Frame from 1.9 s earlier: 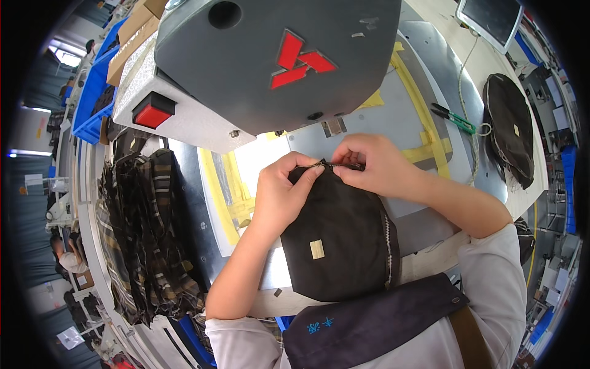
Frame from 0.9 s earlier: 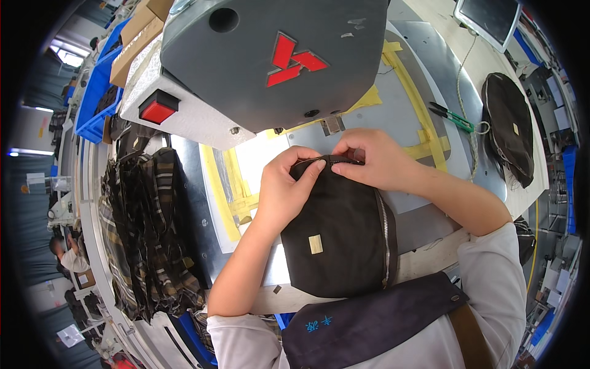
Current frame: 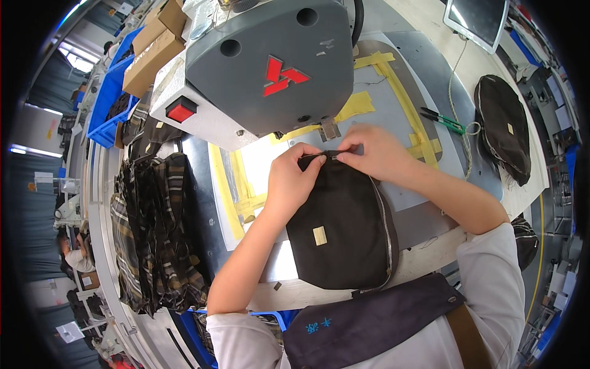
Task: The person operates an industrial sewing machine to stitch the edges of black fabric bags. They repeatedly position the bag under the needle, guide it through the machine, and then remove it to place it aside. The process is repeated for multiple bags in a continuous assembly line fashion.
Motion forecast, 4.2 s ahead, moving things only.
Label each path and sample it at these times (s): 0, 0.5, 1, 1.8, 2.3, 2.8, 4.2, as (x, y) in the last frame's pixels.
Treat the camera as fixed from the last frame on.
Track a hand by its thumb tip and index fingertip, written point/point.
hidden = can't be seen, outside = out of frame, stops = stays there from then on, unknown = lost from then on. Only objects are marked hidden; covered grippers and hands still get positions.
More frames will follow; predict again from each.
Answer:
black zippered fabric bag: (341, 224) (350, 216) (352, 210) stops
left hand: (321, 159)/(315, 157) (322, 150)/(316, 149) (320, 141)/(312, 137) (320, 136)/(316, 127) (319, 132)/(313, 125) (325, 159)/(320, 142) (323, 168)/(324, 145)
right hand: (341, 158)/(343, 151) (343, 143)/(348, 136) (343, 134)/(341, 127) (345, 137)/(338, 137) (344, 143)/(335, 139) (342, 146)/(331, 139) (341, 129)/(347, 125)

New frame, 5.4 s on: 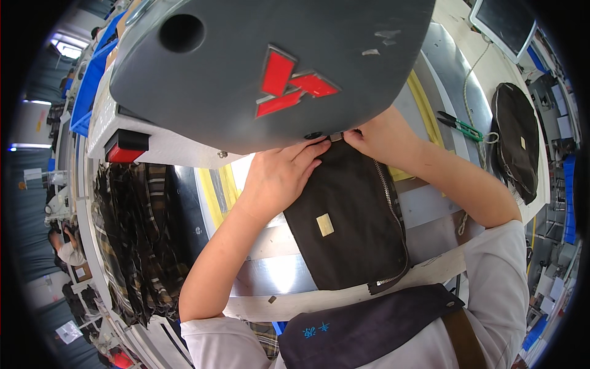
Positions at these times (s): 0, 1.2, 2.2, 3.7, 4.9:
left hand: (313, 161)/(324, 145) (320, 176)/(326, 146) (314, 176)/(319, 145) (316, 169)/(319, 143) (313, 159)/(312, 139)
right hand: (347, 129)/(346, 131) (356, 153)/(341, 135) (357, 153)/(341, 134) (360, 153)/(343, 134) (357, 143)/(342, 124)

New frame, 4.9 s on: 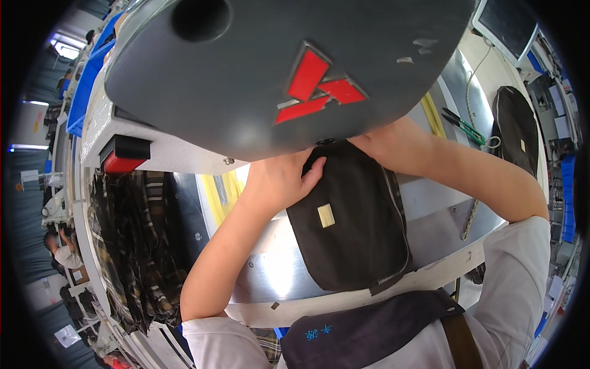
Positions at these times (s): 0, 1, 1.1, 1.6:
black zippered fabric bag: (349, 212) (330, 223) (331, 248) (345, 264)
left hand: (317, 162)/(317, 141) (304, 159)/(296, 147) (326, 173)/(318, 165) (336, 218)/(335, 206)
right hand: (362, 146)/(348, 127) (348, 160)/(339, 146) (359, 197)/(352, 188) (462, 127)/(459, 113)

